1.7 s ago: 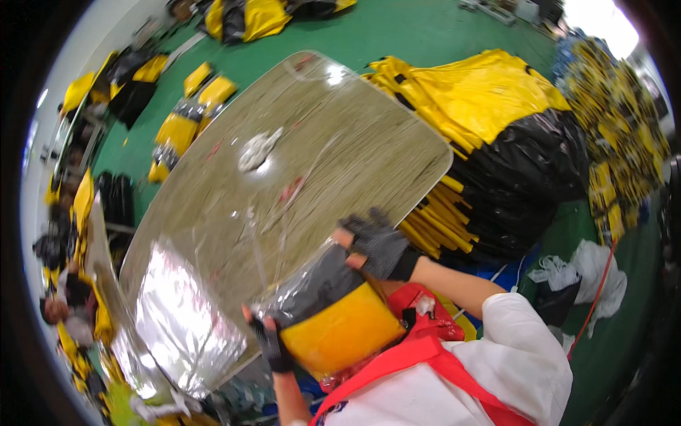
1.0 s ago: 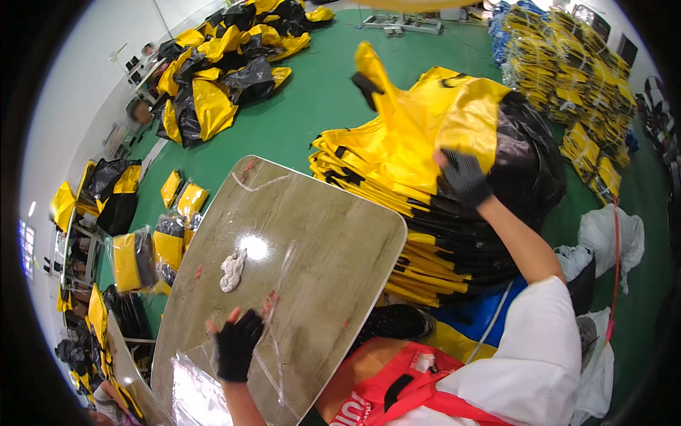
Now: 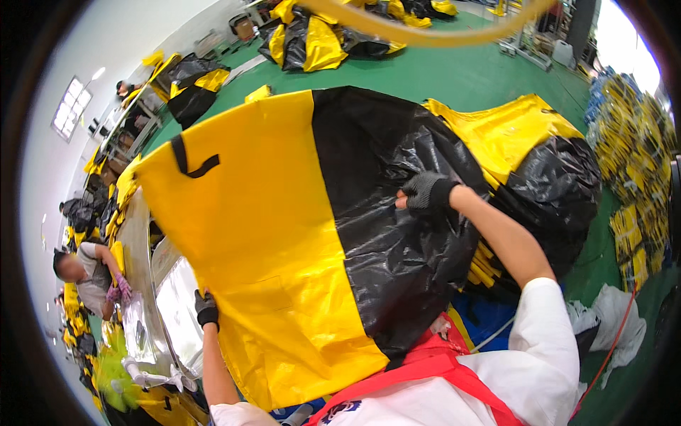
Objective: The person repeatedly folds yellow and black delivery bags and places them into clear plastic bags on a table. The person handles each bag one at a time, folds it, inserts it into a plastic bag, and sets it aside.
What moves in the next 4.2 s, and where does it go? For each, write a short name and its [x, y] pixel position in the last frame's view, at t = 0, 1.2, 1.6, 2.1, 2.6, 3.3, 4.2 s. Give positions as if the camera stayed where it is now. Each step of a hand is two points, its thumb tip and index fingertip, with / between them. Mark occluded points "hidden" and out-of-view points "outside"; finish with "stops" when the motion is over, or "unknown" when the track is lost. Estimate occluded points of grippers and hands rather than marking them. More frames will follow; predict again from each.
yellow and black delivery bag: [319, 240] [339, 265] [342, 261] [355, 267] [341, 255] [361, 248] [416, 244]
left hand: [212, 286]/[200, 283] [206, 302]/[201, 291] [305, 308]/[285, 275] [360, 261]/[355, 227] [333, 291]/[344, 281] [296, 292]/[302, 275] [412, 216]/[412, 199]
right hand: [405, 202]/[406, 189] [435, 258]/[418, 253] [407, 201]/[398, 171] [435, 271]/[437, 262] [381, 204]/[389, 197] [498, 176]/[494, 170] [532, 143]/[536, 131]

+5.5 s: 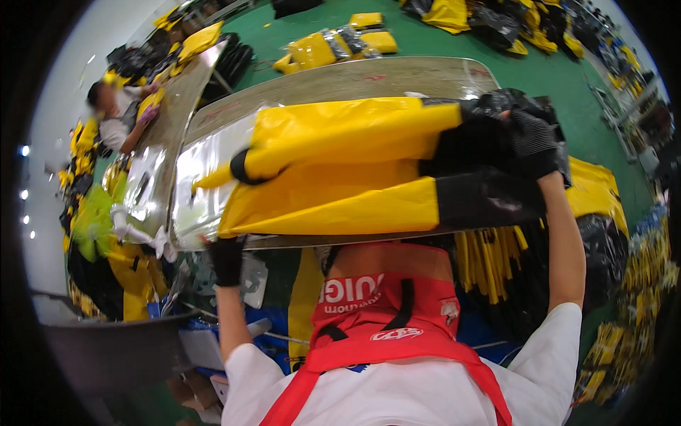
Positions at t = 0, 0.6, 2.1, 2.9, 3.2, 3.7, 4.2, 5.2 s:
yellow and black delivery bag: [388, 170] [385, 165] [424, 173] [424, 189] [411, 191] [428, 190] [404, 185] [415, 187]
left hand: [207, 231]/[229, 210] [241, 223]/[244, 227] [317, 183]/[316, 152] [355, 228]/[353, 186] [324, 236]/[326, 200] [457, 227]/[473, 203] [320, 207]/[318, 189] [415, 211]/[417, 175]
right hand: [514, 125]/[509, 119] [536, 151]/[537, 143] [499, 214]/[494, 199] [495, 162]/[503, 132] [500, 217]/[510, 157] [500, 204]/[498, 190] [478, 161]/[482, 163] [473, 163]/[487, 161]

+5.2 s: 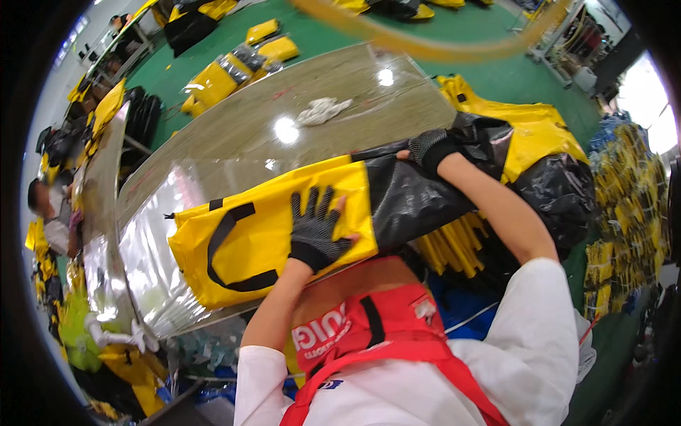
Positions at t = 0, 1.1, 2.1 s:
yellow and black delivery bag: [346, 208] [305, 216] [282, 231]
left hand: [354, 235]/[344, 197] [391, 188]/[392, 160] [197, 275]/[193, 248]
right hand: [401, 159]/[417, 149] [394, 216]/[381, 186] [289, 244]/[285, 215]

